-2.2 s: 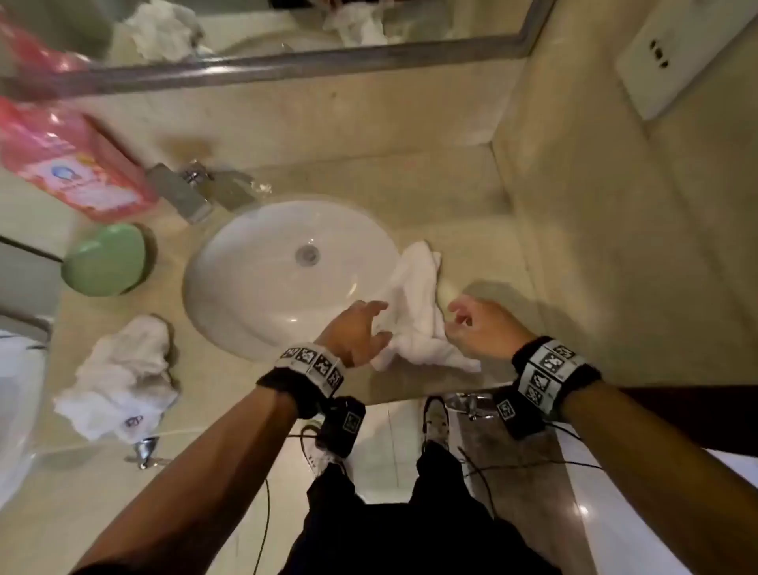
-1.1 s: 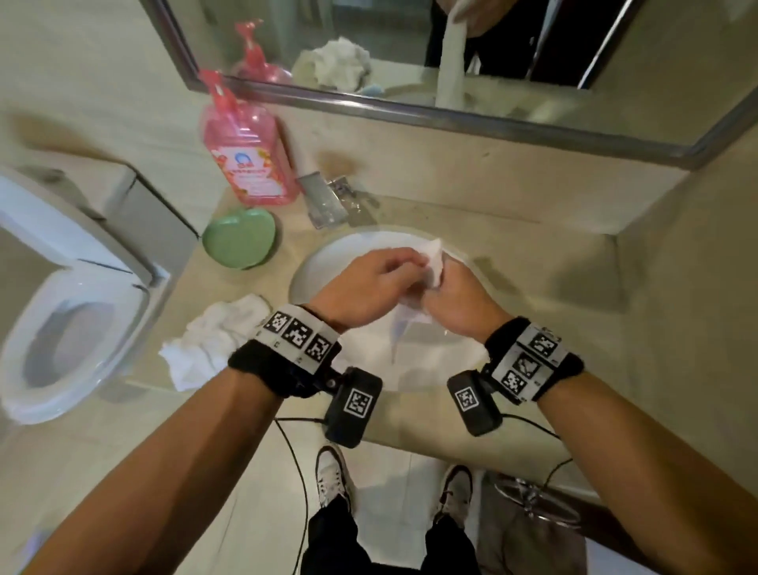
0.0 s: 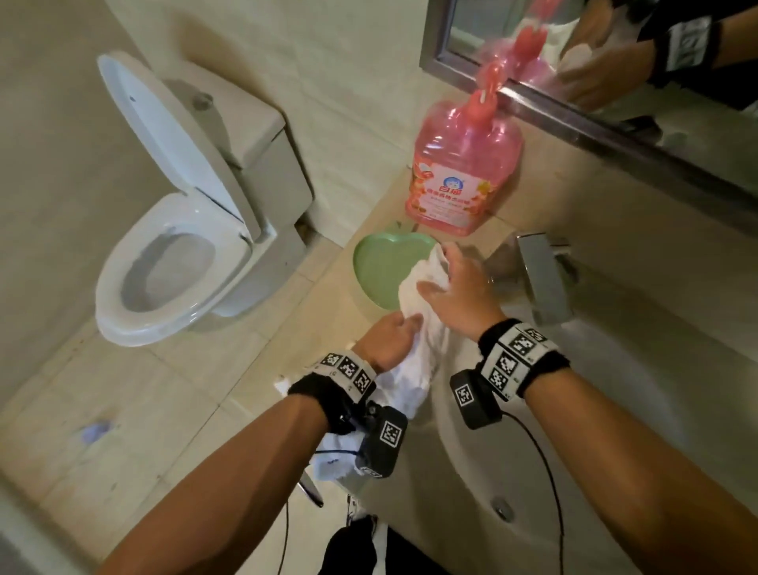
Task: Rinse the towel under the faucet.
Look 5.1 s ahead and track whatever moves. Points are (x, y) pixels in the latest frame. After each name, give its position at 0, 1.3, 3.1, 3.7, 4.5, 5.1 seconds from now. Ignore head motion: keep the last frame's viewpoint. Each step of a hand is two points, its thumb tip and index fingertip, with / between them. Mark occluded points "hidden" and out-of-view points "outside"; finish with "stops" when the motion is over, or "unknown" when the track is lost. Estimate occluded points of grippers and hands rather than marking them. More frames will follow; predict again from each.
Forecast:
white towel: (420, 318) (505, 356) (694, 442) (668, 398) (640, 408) (680, 381)
left hand: (419, 310)/(422, 326) (502, 340)/(495, 332) outside (662, 324)/(656, 329) (600, 417)/(576, 374) (733, 318)/(705, 334)
right hand: (420, 282)/(431, 259) (534, 378)/(550, 379) (733, 307)/(685, 348) (754, 355)/(742, 367) (696, 384)/(683, 349) (721, 300)/(667, 320)

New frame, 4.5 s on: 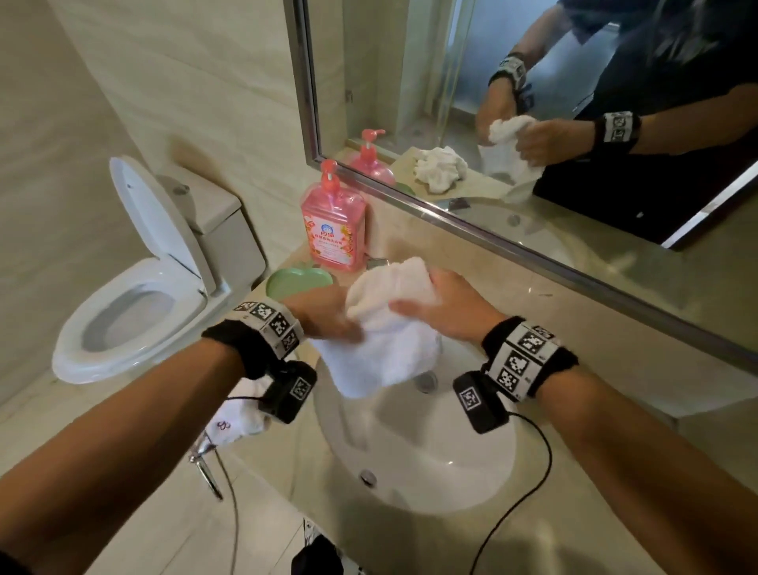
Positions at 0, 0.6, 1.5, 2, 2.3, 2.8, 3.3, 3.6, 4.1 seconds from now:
white towel: (386, 326) (403, 307) (396, 299) (400, 289) (392, 303) (397, 322) (377, 339) (379, 333) (367, 333)
left hand: (366, 334)/(364, 317) (403, 260)/(413, 280) (379, 288)/(367, 314) (416, 269)/(423, 288) (376, 360)/(369, 272) (370, 297)/(386, 269) (391, 250)/(396, 274) (390, 265)/(403, 280) (347, 301)/(334, 311)
right hand: (392, 296)/(403, 289) (406, 256)/(399, 276) (425, 292)/(430, 289) (405, 269)/(400, 283) (393, 336)/(413, 282) (407, 288)/(406, 292) (383, 258)/(376, 283) (388, 254)/(378, 286) (405, 320)/(417, 326)

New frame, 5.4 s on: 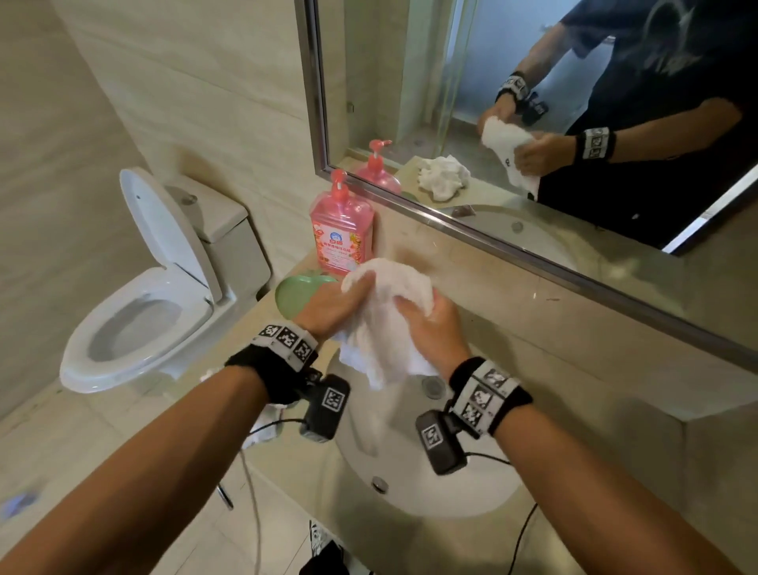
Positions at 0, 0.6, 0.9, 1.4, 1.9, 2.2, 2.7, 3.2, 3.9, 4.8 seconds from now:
white towel: (385, 320) (388, 328) (393, 333) (410, 308) (392, 356) (396, 353) (400, 341) (394, 348) (407, 346) (388, 355)
left hand: (372, 268)/(376, 287) (375, 347)/(362, 336) (370, 328)/(361, 330) (405, 272)/(421, 293) (380, 353)/(363, 353) (389, 338)/(378, 336) (394, 334)/(391, 334) (383, 318)/(385, 329) (404, 324)/(403, 331) (391, 327)/(391, 326)
right hand: (394, 296)/(399, 290) (389, 296)/(398, 295) (417, 336)/(422, 327) (401, 275)/(402, 291) (408, 341)/(418, 354) (416, 323)/(411, 304) (418, 308)/(414, 288) (393, 337)/(397, 345) (412, 314)/(411, 326) (386, 335)/(390, 342)

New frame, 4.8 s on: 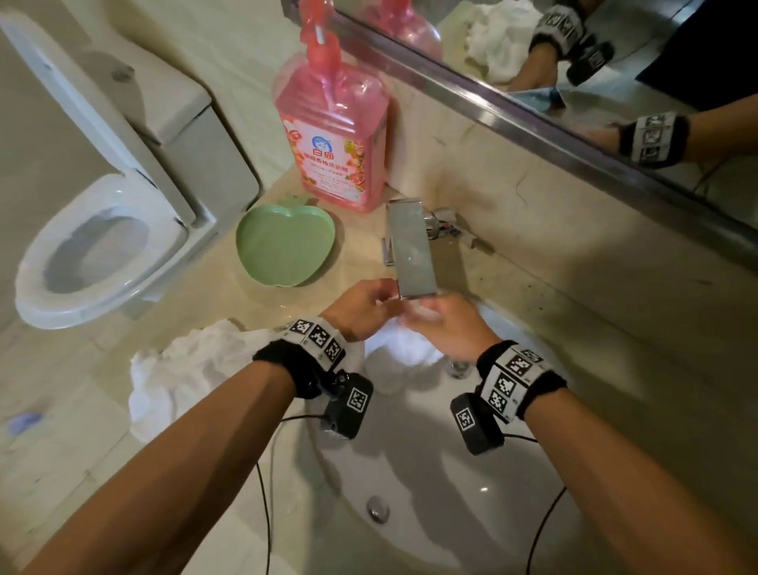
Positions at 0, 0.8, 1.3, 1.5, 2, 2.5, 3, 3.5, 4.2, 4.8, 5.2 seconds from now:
white towel: (400, 340) (407, 327) (411, 333) (411, 323) (405, 334) (396, 329) (417, 326) (423, 334) (426, 319) (381, 317) (401, 322)
left hand: (407, 300)/(407, 294) (388, 307)/(381, 315) (396, 308)/(400, 303) (396, 299)/(397, 303) (398, 287)/(394, 300) (383, 294)/(385, 297) (403, 299)/(396, 298) (400, 303)/(404, 301) (401, 305)/(406, 299) (370, 271)/(370, 278) (381, 306)/(383, 296)
right hand: (398, 313)/(405, 320) (419, 294)/(409, 285) (416, 291)/(411, 295) (433, 266)/(428, 289) (411, 320)/(408, 303) (401, 302)/(397, 294) (425, 307)/(422, 295) (423, 301)/(414, 296) (434, 284)/(431, 289) (400, 315)/(399, 291) (415, 291)/(407, 290)

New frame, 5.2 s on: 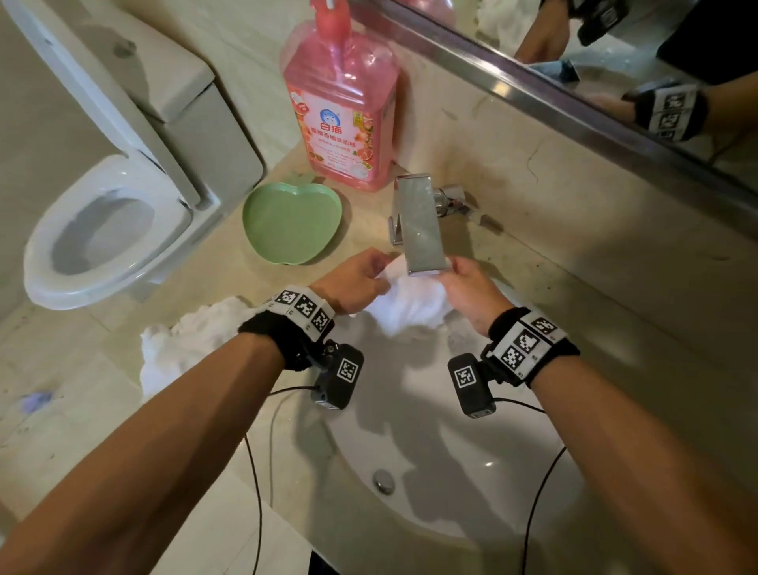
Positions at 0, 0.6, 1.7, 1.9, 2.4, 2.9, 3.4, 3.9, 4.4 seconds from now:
white towel: (409, 300) (442, 289) (436, 302) (426, 317) (442, 296) (425, 294) (384, 296) (409, 307) (419, 315)
left hand: (389, 284)/(390, 274) (412, 266)/(411, 262) (411, 276)/(425, 272) (428, 274)/(440, 266) (414, 288)/(422, 276) (388, 262)/(387, 276) (373, 239)/(373, 255) (359, 263)/(361, 281) (412, 286)/(411, 299)
right hand: (423, 269)/(415, 268) (456, 258)/(449, 250) (448, 273)/(445, 264) (419, 293)/(424, 290) (453, 245)/(440, 246) (448, 250)/(439, 251) (394, 279)/(396, 286) (459, 301)/(470, 298) (431, 288)/(428, 304)

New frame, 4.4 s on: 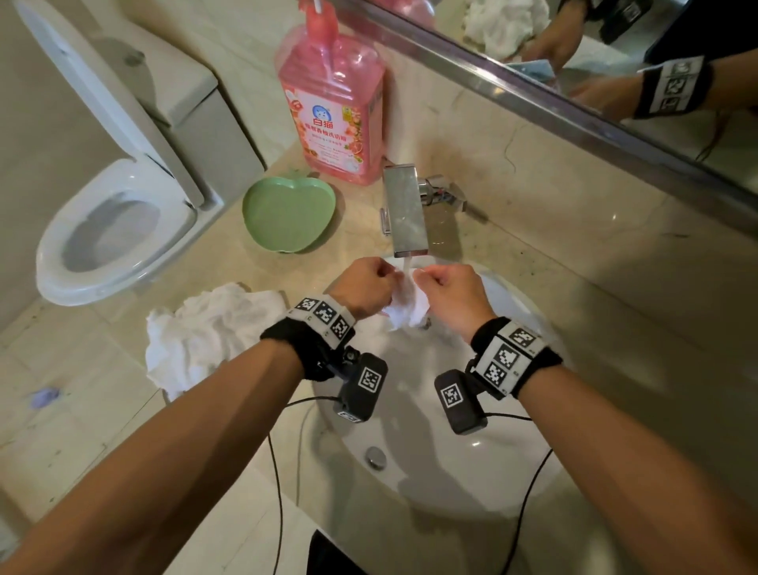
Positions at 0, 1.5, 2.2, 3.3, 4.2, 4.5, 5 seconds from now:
white towel: (406, 296) (409, 294) (417, 311) (421, 293) (406, 285) (415, 304) (434, 292)
left hand: (400, 269)/(399, 281) (391, 285)/(391, 272) (382, 303)/(383, 299) (387, 276)/(391, 273) (372, 259)/(356, 251) (368, 279)/(365, 267) (395, 246)/(401, 244)
right hand: (417, 271)/(416, 287) (439, 262)/(415, 261) (455, 276)/(430, 270) (452, 265)/(442, 256) (451, 243)/(437, 247) (455, 282)/(439, 277) (469, 265)/(462, 254)

